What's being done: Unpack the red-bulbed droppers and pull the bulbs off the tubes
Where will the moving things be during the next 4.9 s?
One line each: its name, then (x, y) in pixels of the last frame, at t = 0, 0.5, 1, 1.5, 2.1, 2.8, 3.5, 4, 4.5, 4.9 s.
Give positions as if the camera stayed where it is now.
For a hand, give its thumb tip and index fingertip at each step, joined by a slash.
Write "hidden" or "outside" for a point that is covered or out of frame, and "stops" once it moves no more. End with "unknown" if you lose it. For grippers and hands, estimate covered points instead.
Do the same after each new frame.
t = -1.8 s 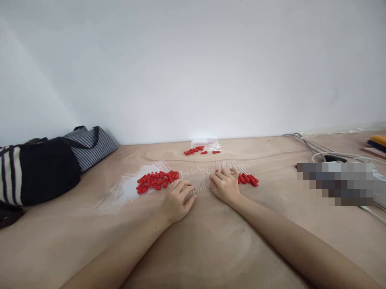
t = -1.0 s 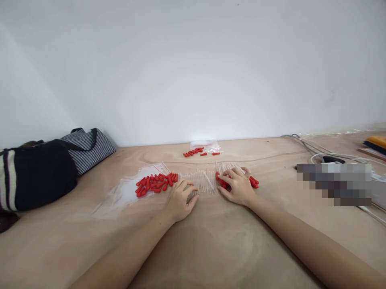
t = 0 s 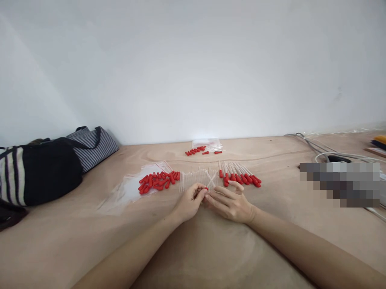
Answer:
red rubber dropper bulb: (206, 189) (210, 200) (197, 197) (150, 177) hidden hidden hidden hidden hidden hidden
clear dropper tube: (212, 180) (219, 201) (227, 194) (221, 178) (213, 178) hidden hidden hidden hidden hidden
red rubber dropper bulb: (221, 174) (221, 174) (221, 174) (221, 174) (221, 174) (221, 173) (216, 174) (201, 197) (209, 203) (197, 194)
clear dropper tube: (220, 165) (220, 165) (220, 165) (220, 165) (220, 165) (220, 165) (215, 165) (212, 195) (218, 203) (223, 182)
left hand: (208, 190)/(208, 193) (209, 201)/(208, 202) (198, 197)/(199, 201) (156, 179)/(157, 174) (195, 195)/(196, 191) (200, 194)/(202, 193) (201, 191)/(205, 190) (204, 199)/(204, 199) (207, 203)/(207, 209) (195, 196)/(200, 195)
right hand: (213, 202)/(206, 201) (218, 199)/(217, 200) (228, 194)/(225, 196) (229, 182)/(222, 179) (216, 178)/(215, 181) (221, 175)/(223, 174) (218, 178)/(220, 183) (216, 197)/(209, 194) (219, 201)/(219, 205) (230, 189)/(221, 184)

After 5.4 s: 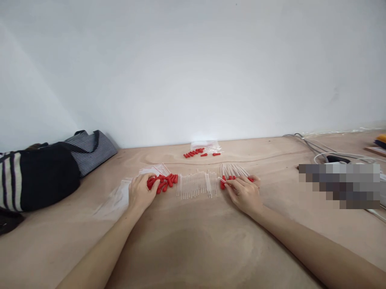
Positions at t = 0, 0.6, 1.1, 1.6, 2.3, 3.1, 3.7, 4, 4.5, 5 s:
clear dropper tube: (223, 181) (215, 182) (213, 185) hidden hidden hidden hidden hidden hidden hidden
red rubber dropper bulb: hidden hidden hidden (223, 182) (222, 183) (203, 207) (204, 203) (200, 202) (164, 181) (162, 189)
clear dropper tube: hidden hidden hidden hidden (220, 172) (212, 205) (212, 203) (212, 202) (226, 178) (221, 179)
left hand: (157, 179)/(154, 178) (202, 203)/(207, 201) (210, 196)/(214, 193) (213, 197)/(213, 194) (216, 199)/(213, 192) (200, 207)/(203, 201) (203, 203)/(203, 207) (197, 202)/(198, 206) (167, 186)/(170, 180) (167, 188)/(165, 190)
right hand: (228, 184)/(227, 185) (219, 179)/(217, 182) (216, 183)/(218, 185) (229, 185)/(222, 180) (228, 181)/(221, 181) (216, 204)/(210, 204) (216, 201)/(213, 203) (220, 200)/(217, 203) (233, 184)/(226, 177) (226, 180)/(222, 176)

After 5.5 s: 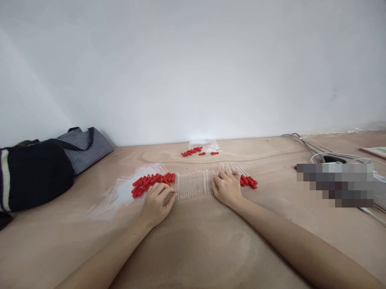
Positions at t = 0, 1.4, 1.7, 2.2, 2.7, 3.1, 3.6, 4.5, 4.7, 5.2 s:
red rubber dropper bulb: hidden (203, 194) (197, 198) (203, 203) (188, 196) (154, 180) hidden hidden hidden hidden
clear dropper tube: hidden (201, 179) (207, 195) (211, 203) (227, 185) (226, 180) (220, 179) hidden hidden hidden
red rubber dropper bulb: hidden hidden hidden hidden hidden hidden hidden (225, 182) (226, 179) (214, 189)
clear dropper tube: hidden hidden hidden hidden hidden hidden hidden hidden (221, 170) (211, 175)
left hand: (175, 193)/(175, 194) (205, 193)/(211, 201) (200, 201)/(200, 200) (201, 204)/(202, 207) (184, 197)/(191, 193) (159, 184)/(158, 179) (183, 195)/(184, 194) (184, 196)/(186, 197) (184, 196)/(186, 197) (196, 202)/(201, 201)
right hand: (215, 180)/(216, 183) (212, 208)/(205, 209) (215, 199)/(209, 196) (213, 201)/(210, 203) (235, 189)/(226, 183) (230, 183)/(225, 181) (224, 177)/(220, 177) (229, 179)/(231, 177) (225, 179)/(229, 180) (218, 191)/(218, 188)

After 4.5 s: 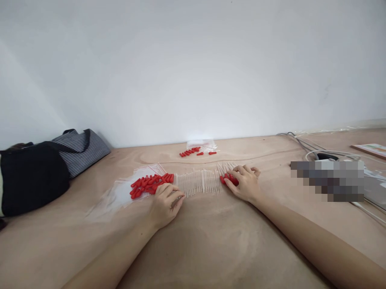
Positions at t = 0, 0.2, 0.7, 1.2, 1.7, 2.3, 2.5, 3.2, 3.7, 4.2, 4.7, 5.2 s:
red rubber dropper bulb: (223, 181) (224, 178) (212, 189) (196, 197) (200, 202) (179, 185) (149, 172) (143, 181) hidden hidden hidden hidden
clear dropper tube: hidden (219, 169) (209, 174) (205, 187) (210, 201) (223, 177) (226, 173) (224, 174) (217, 181) hidden hidden hidden
red rubber dropper bulb: hidden hidden hidden hidden hidden hidden hidden hidden hidden (224, 179) (219, 175) (198, 193)
clear dropper tube: hidden hidden hidden hidden hidden hidden hidden hidden hidden (219, 170) (217, 163) (196, 177)
left hand: (182, 196)/(184, 197) (182, 196)/(185, 197) (194, 201)/(200, 200) (199, 199)/(197, 202) (200, 203)/(200, 206) (181, 189)/(185, 188) (149, 177)/(152, 172) (151, 178)/(148, 182) (186, 196)/(185, 199) (185, 197)/(185, 200) (193, 199)/(194, 202) (202, 193)/(201, 200)
right hand: (226, 178)/(228, 177) (223, 179)/(227, 179) (216, 190)/(216, 188) (211, 204)/(204, 203) (212, 200)/(210, 201) (230, 183)/(220, 177) (231, 179)/(224, 173) (227, 175)/(225, 178) (218, 180)/(219, 183) (224, 179)/(224, 179) (223, 178)/(222, 181) (205, 202)/(203, 199)

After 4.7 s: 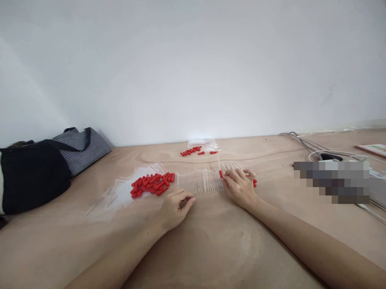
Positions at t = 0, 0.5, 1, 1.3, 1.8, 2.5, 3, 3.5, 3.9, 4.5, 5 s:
red rubber dropper bulb: (221, 174) (199, 192) (200, 198) (200, 198) (188, 190) (155, 183) hidden hidden hidden hidden hidden
clear dropper tube: (219, 162) (197, 176) (210, 197) (211, 198) (223, 177) (221, 179) (218, 182) hidden hidden hidden hidden
red rubber dropper bulb: hidden hidden hidden hidden hidden hidden hidden (229, 178) (228, 176) (200, 193) (203, 197)
clear dropper tube: hidden hidden hidden hidden hidden hidden hidden (225, 168) (227, 166) (209, 184) (213, 197)
left hand: (194, 199)/(195, 202) (203, 192)/(203, 199) (200, 201)/(203, 200) (203, 199)/(203, 205) (190, 192)/(194, 191) (160, 182)/(159, 181) (166, 182)/(163, 179) (191, 205)/(193, 207) (194, 198)/(198, 199) (202, 196)/(205, 193) (203, 199)/(205, 202)
right hand: (225, 178)/(224, 181) (206, 202)/(204, 199) (211, 197)/(208, 193) (211, 198)/(209, 199) (228, 184)/(220, 177) (225, 176)/(221, 178) (221, 180)/(221, 178) (228, 182)/(231, 179) (228, 183)/(224, 181) (215, 197)/(210, 194) (215, 197)/(211, 198)

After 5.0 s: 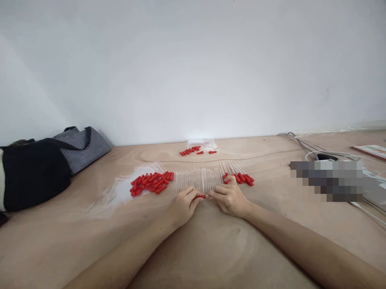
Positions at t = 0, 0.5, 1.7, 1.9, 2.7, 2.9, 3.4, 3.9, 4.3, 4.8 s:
red rubber dropper bulb: (201, 196) (201, 198) (161, 183) hidden hidden hidden hidden hidden hidden hidden
clear dropper tube: (210, 196) (210, 197) (218, 179) (216, 180) hidden hidden hidden hidden hidden hidden
red rubber dropper bulb: hidden hidden (173, 171) (173, 171) (172, 165) (150, 171) (136, 192) hidden hidden hidden
red-bulbed dropper: hidden hidden hidden hidden hidden (237, 176) (233, 174) (210, 183) (205, 190) (206, 200)
left hand: (201, 198)/(203, 201) (199, 198)/(199, 204) (165, 182)/(166, 181) (168, 182)/(168, 181) (171, 166)/(172, 165) (148, 173)/(148, 168) (144, 192)/(142, 186) (205, 188)/(208, 198) (207, 195)/(205, 198) (203, 201)/(201, 205)
right hand: (213, 195)/(209, 197) (213, 197)/(210, 199) (221, 179)/(221, 179) (219, 180)/(220, 177) (234, 176)/(235, 175) (237, 180)/(238, 178) (240, 175)/(236, 175) (217, 196)/(213, 192) (216, 194)/(209, 187) (213, 199)/(211, 201)

